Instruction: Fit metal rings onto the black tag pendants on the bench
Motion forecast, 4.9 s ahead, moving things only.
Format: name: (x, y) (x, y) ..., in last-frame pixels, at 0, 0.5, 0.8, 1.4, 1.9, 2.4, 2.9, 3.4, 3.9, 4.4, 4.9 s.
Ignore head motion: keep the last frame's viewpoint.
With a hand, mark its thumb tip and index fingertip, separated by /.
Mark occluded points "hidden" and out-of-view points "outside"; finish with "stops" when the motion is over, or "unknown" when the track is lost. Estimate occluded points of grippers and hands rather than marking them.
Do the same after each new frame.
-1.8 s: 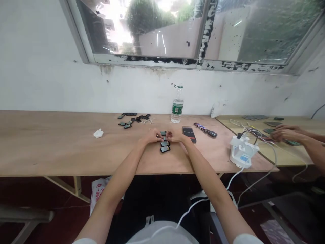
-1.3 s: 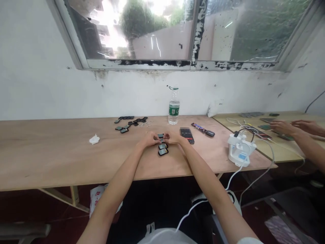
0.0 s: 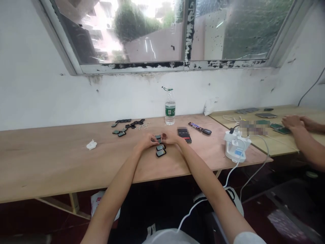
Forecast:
black tag pendant: (160, 147) (160, 147) (160, 147) (160, 147) (160, 144) (160, 143) (160, 142) stops
left hand: (161, 143)/(158, 144) (160, 141)/(159, 142) (161, 139)/(160, 139) (161, 148)/(160, 147) (160, 144)/(162, 144) (161, 146)/(161, 144) (162, 144)/(162, 144) (160, 143)/(160, 142) (162, 150)/(161, 148) stops
right hand: (162, 142)/(162, 139) (172, 134)/(170, 131) (171, 136)/(170, 135) (165, 147)/(162, 146) (165, 144)/(163, 143) (163, 145)/(164, 143) (163, 140)/(163, 138) (174, 134)/(172, 134) (168, 136)/(167, 138) (164, 149)/(164, 146) (162, 147)/(163, 144)

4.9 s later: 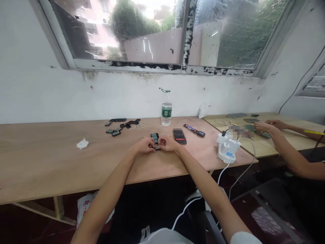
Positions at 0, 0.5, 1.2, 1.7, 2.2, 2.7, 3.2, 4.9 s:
black tag pendant: hidden hidden (147, 142) (147, 149) (150, 152) (156, 149) (158, 148) (155, 151)
left hand: (156, 152)/(154, 150) (157, 149)/(155, 148) (150, 146)/(149, 143) (144, 153)/(147, 152) (149, 156)/(149, 155) (158, 154)/(156, 154) (158, 155)/(154, 153) (161, 135)/(161, 134)
right hand: (158, 148)/(159, 145) (168, 138)/(168, 138) (170, 133)/(168, 133) (165, 138)/(164, 139) (152, 155)/(153, 152) (162, 151)/(160, 150) (160, 153)/(161, 149) (160, 149)/(158, 147)

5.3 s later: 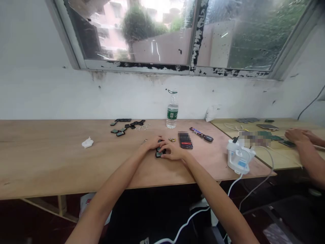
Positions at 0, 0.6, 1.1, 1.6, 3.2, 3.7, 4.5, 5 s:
left hand: (162, 144)/(165, 142) (150, 139)/(151, 139) (144, 143)/(143, 141) (145, 143)/(142, 142) unknown
right hand: (160, 157)/(158, 154) (172, 144)/(168, 145) (175, 144)/(171, 143) (168, 144)/(165, 144) (168, 136)/(167, 136) (173, 132)/(172, 134) (169, 141)/(167, 143) (170, 141)/(168, 142)

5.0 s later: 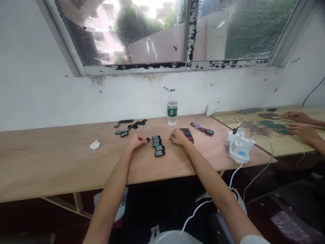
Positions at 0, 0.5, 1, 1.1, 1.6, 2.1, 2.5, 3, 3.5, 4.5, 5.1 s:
black tag pendant: (147, 140) (147, 140) (154, 136) (154, 137) (156, 138) (158, 137) (158, 137) (144, 137) (146, 143) stops
left hand: (147, 143)/(145, 143) (148, 142)/(146, 143) (154, 139)/(153, 139) (155, 140)/(154, 139) (157, 141)/(157, 140) (159, 140)/(158, 140) (159, 140)/(159, 140) (145, 138)/(144, 138) (148, 142)/(145, 144) (157, 138)/(154, 139) (160, 140)/(159, 141)
right hand: (171, 138)/(170, 139) (169, 140)/(167, 141) (168, 143)/(165, 142) (167, 143)/(165, 142) (165, 135)/(163, 134) (161, 137)/(161, 136) (159, 142)/(160, 138) (176, 133)/(173, 133) (173, 141)/(170, 143) (169, 144)/(165, 144) (166, 135)/(166, 134)

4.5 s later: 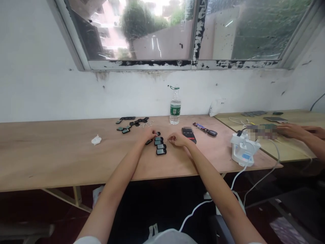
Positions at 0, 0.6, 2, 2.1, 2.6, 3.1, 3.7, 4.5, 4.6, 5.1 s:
right hand: (171, 143)/(167, 142) (168, 133)/(168, 132) (177, 134)/(174, 134) (176, 135)/(174, 135) (174, 136)/(170, 136) (173, 138)/(169, 137) (167, 139)/(168, 139) (171, 142)/(167, 144) (170, 139)/(167, 140) (168, 132)/(166, 133)

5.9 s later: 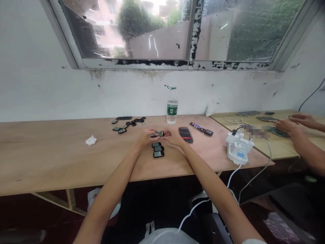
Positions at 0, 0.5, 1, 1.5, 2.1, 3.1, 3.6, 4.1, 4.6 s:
left hand: (159, 137)/(157, 137) (159, 137)/(158, 137) (155, 138)/(154, 138) (156, 140)/(153, 141) (159, 147)/(156, 147) (161, 144)/(161, 145) (160, 144)/(158, 145) (155, 144)/(153, 145) (159, 143)/(155, 144)
right hand: (161, 138)/(160, 132) (160, 137)/(160, 135) (177, 135)/(173, 134) (176, 138)/(173, 138) (172, 142)/(167, 142) (163, 141)/(166, 143) (175, 132)/(170, 132) (174, 138)/(170, 136) (171, 139)/(166, 136)

